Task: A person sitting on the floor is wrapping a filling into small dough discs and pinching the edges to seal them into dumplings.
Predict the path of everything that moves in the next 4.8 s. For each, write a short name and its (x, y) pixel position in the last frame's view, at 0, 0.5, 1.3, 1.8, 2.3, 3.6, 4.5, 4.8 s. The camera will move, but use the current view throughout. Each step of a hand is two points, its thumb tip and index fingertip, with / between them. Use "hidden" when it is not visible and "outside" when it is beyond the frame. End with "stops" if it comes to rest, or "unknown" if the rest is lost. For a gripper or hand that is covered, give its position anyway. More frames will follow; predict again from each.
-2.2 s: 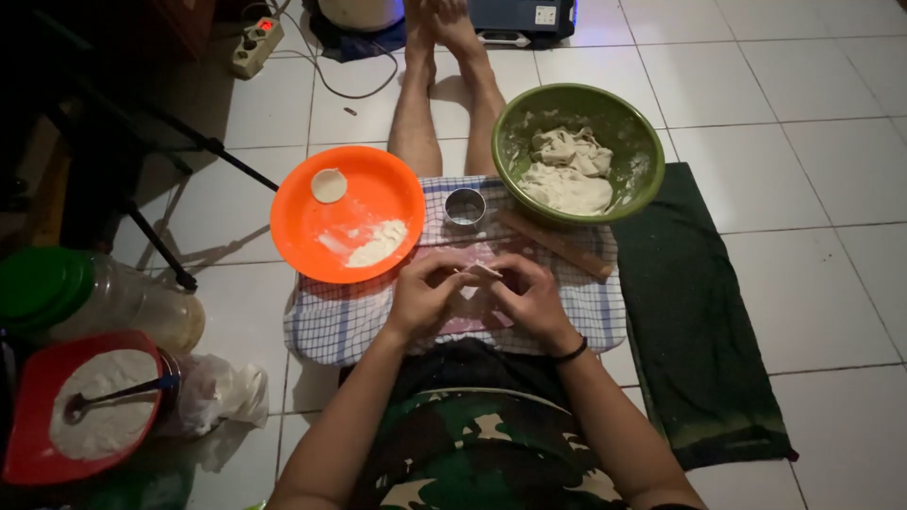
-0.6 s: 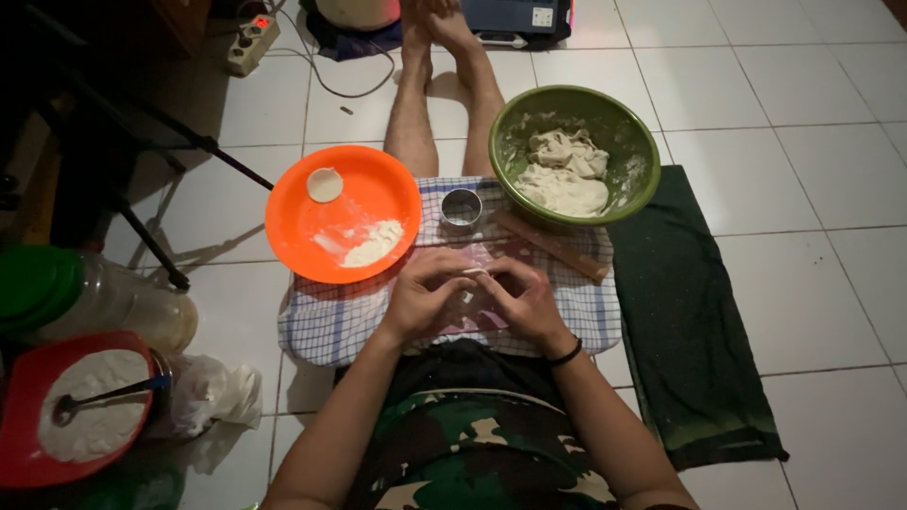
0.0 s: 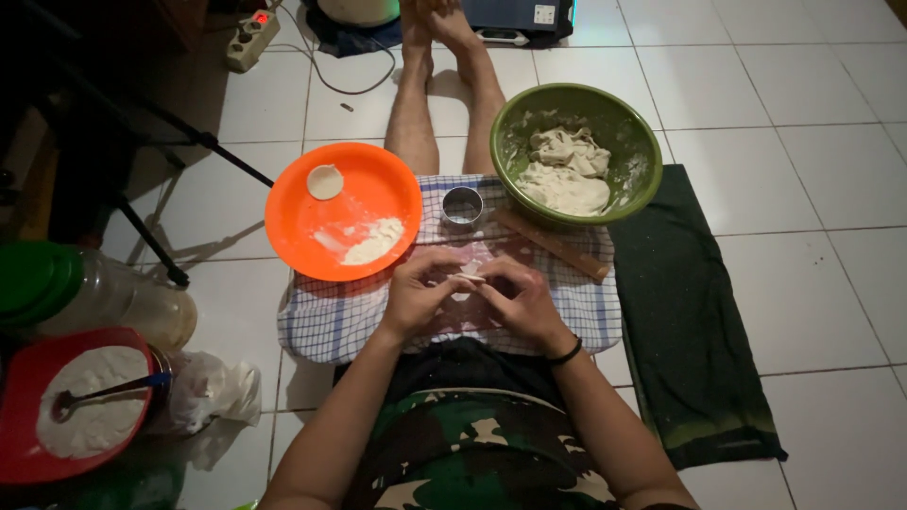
left hand: (469, 279)/(460, 257) (467, 273)/(462, 257) (468, 276)/(469, 256) (455, 264)/(452, 254) (474, 280)/(470, 265) (474, 275)/(466, 265) (470, 273)/(463, 257) (467, 271)/(461, 262)
right hand: (476, 290)/(477, 280) (475, 285)/(479, 271) (485, 271)/(487, 266) (478, 276)/(479, 252) (476, 283)/(481, 279) (478, 276)/(482, 264) (478, 276)/(484, 271) (477, 278)/(478, 258)

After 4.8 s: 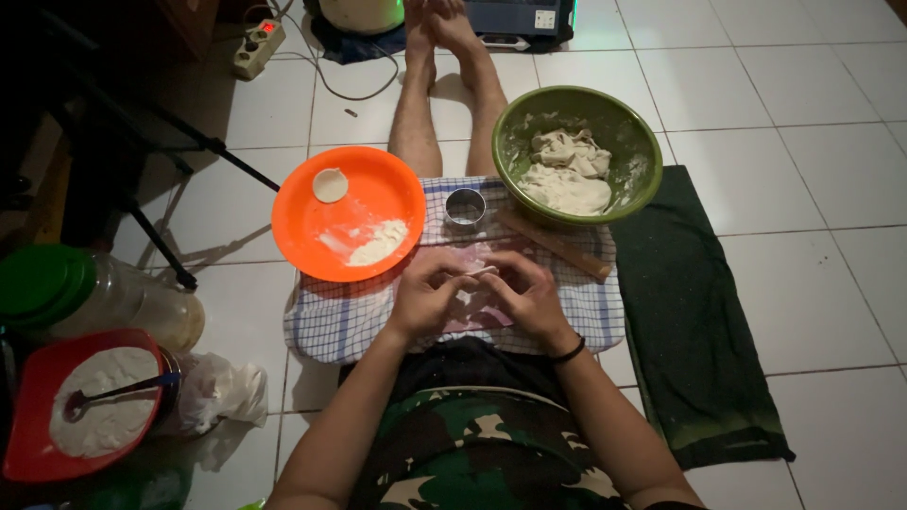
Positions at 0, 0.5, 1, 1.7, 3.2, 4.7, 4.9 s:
left hand: (468, 272)/(463, 263) (486, 298)/(480, 256) (456, 266)/(454, 252) (466, 276)/(465, 267) (483, 292)/(475, 262) (473, 277)/(474, 276) (472, 270)/(476, 266)
right hand: (478, 279)/(478, 258) (481, 279)/(485, 279) (470, 285)/(478, 267) (477, 281)/(479, 274) (488, 269)/(487, 269) stops

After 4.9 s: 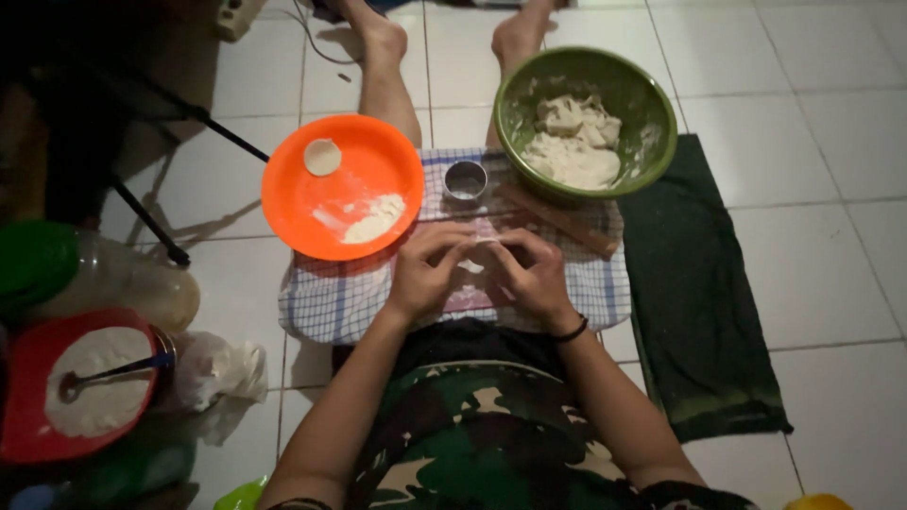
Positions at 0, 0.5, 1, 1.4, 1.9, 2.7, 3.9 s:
small dough disc: (480, 245) (468, 252) (471, 262) (473, 263) (465, 257) (473, 264) (470, 271)
wooden rolling pin: (558, 220) (558, 220) (558, 220) (558, 220) (558, 220) (558, 220) (482, 272)
left hand: (470, 244)/(474, 240) (462, 238)/(463, 230) (477, 255)/(466, 255) (475, 268)/(473, 260) (454, 252)/(455, 234) (475, 272)/(470, 260) (484, 271)/(471, 270)
right hand: (485, 248)/(490, 242) (480, 251)/(485, 235) (477, 257)/(482, 242) (477, 263)/(481, 243) (481, 256)/(478, 238) (503, 285)/(495, 271) (499, 280)/(496, 269)

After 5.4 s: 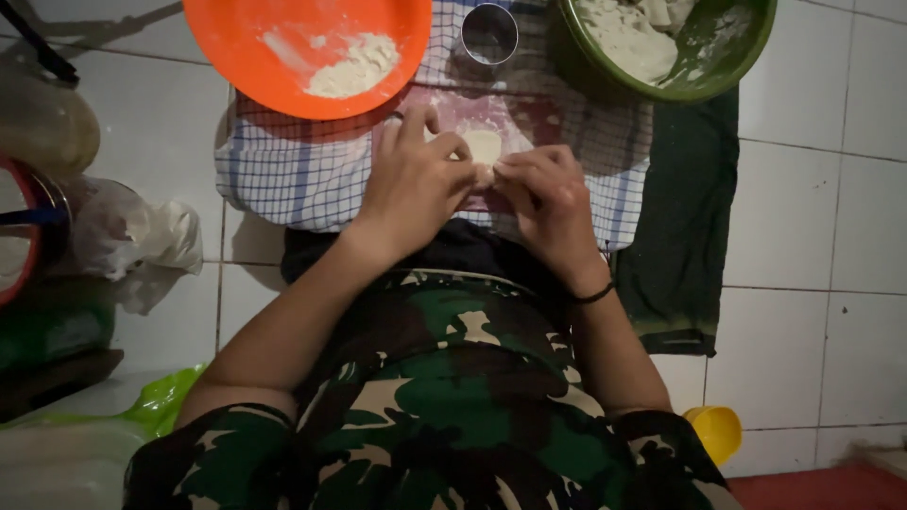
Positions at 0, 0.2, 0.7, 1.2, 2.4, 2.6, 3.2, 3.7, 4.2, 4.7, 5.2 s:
small dough disc: (480, 152) (480, 152) (480, 152) (479, 170) (481, 165) (464, 168) (462, 158) stops
wooden rolling pin: (485, 176) (482, 185) (498, 160) (572, 119) (564, 114) (562, 109) (466, 173) (468, 146) (468, 134) (469, 156) (463, 184)
left hand: (483, 179)/(470, 181) (473, 182)/(466, 180) (442, 102)/(449, 93) (480, 160)/(476, 141) (466, 158)/(472, 114) (446, 166)/(453, 124) (456, 184)/(443, 176) (453, 144)/(450, 135) (461, 112)/(444, 105) (458, 159)/(442, 150) (450, 190)/(437, 182)
right hand: (494, 178)/(494, 170) (492, 187)/(491, 186) (520, 183)/(528, 157) (556, 141)/(583, 130) (559, 145)/(581, 133) (559, 143)/(581, 128) (481, 177)/(479, 171) (493, 165)/(487, 147) (491, 126)/(492, 119) (485, 169)/(492, 155) (473, 186)/(481, 177)

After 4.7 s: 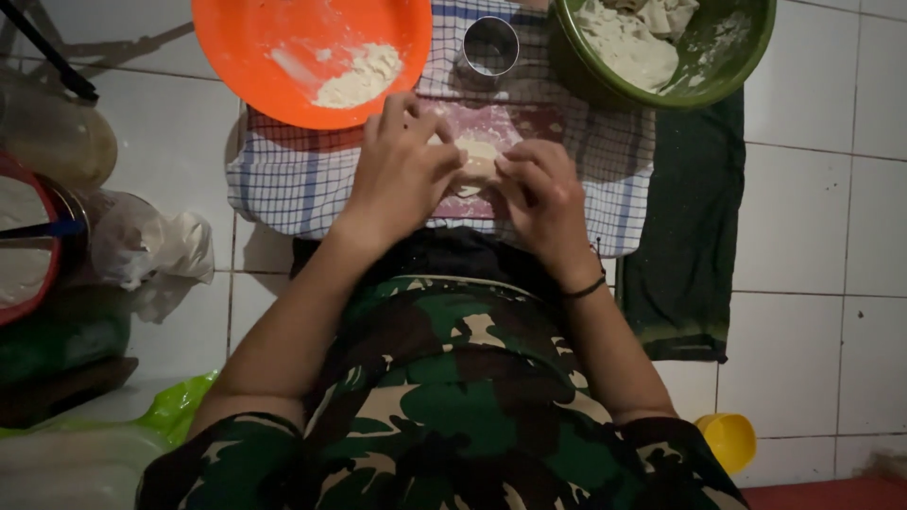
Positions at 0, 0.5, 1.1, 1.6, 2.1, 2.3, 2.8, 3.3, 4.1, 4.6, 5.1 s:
small dough disc: (475, 160) (475, 160) (475, 160) (479, 188) (498, 185) (490, 177) (475, 175) stops
wooden rolling pin: (479, 169) (474, 196) (548, 132) (563, 128) (563, 130) (565, 127) (513, 157) (473, 183) (472, 144) (476, 180) (475, 176)
left hand: (468, 172)/(453, 163) (461, 202)/(448, 194) (445, 152)/(450, 140) (475, 183)/(475, 161) (506, 181)/(512, 172) (489, 155)/(489, 136) (463, 153)/(462, 139) (460, 180)/(449, 176) (464, 114)/(446, 115) (464, 176)/(452, 167) (468, 171)/(454, 169)
right hand: (495, 181)/(501, 167) (483, 198)/(491, 188) (555, 162)/(570, 138) (565, 158)/(580, 145) (567, 159)/(585, 143) (569, 157)/(587, 141) (535, 186)/(540, 170) (483, 184)/(483, 182) (500, 130)/(499, 132) (490, 179)/(494, 165) (483, 186)/(483, 175)

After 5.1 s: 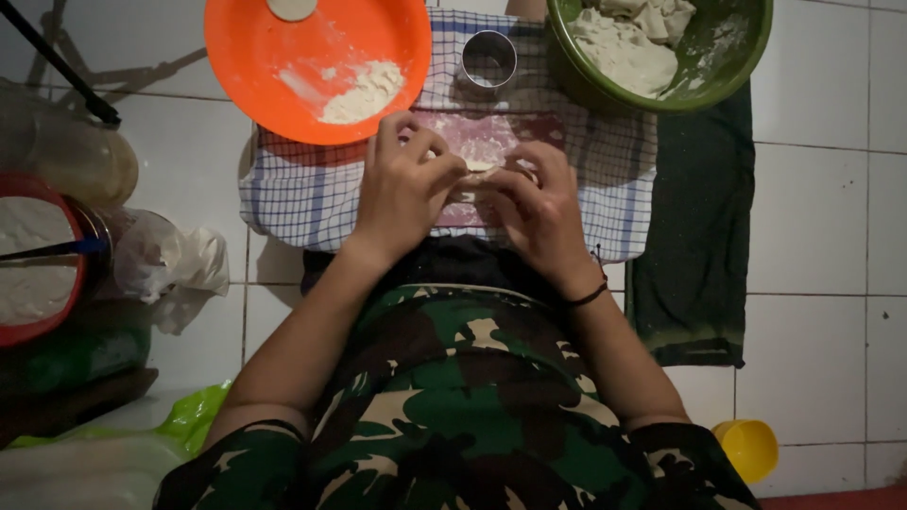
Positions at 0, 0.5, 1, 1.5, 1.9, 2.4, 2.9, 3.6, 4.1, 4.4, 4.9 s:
small dough disc: (476, 173) (476, 173) (476, 173) (483, 179) (483, 173) (483, 183) (505, 180) (468, 184) stops
wooden rolling pin: (478, 180) (474, 156) (474, 150) (470, 141) (483, 120) (553, 112) (546, 127) (483, 164) (477, 171) (470, 158) (471, 155)
left hand: (471, 176)/(457, 174) (463, 154)/(461, 140) (492, 200)/(483, 177) (487, 195)/(482, 185) (485, 191)/(481, 178) (480, 162)/(473, 146) (497, 158)/(491, 151) (443, 166)/(441, 153) (464, 181)/(452, 180) (453, 152)/(444, 146) (460, 128)/(450, 130)
right hand: (486, 190)/(485, 178) (484, 172)/(480, 150) (500, 157)/(490, 142) (505, 155)/(498, 138) (522, 140)/(509, 123) (584, 150)/(562, 129) (590, 143)/(574, 132) (515, 196)/(521, 171) (493, 179)/(496, 180) (499, 168)/(491, 153) (497, 144)/(499, 146)

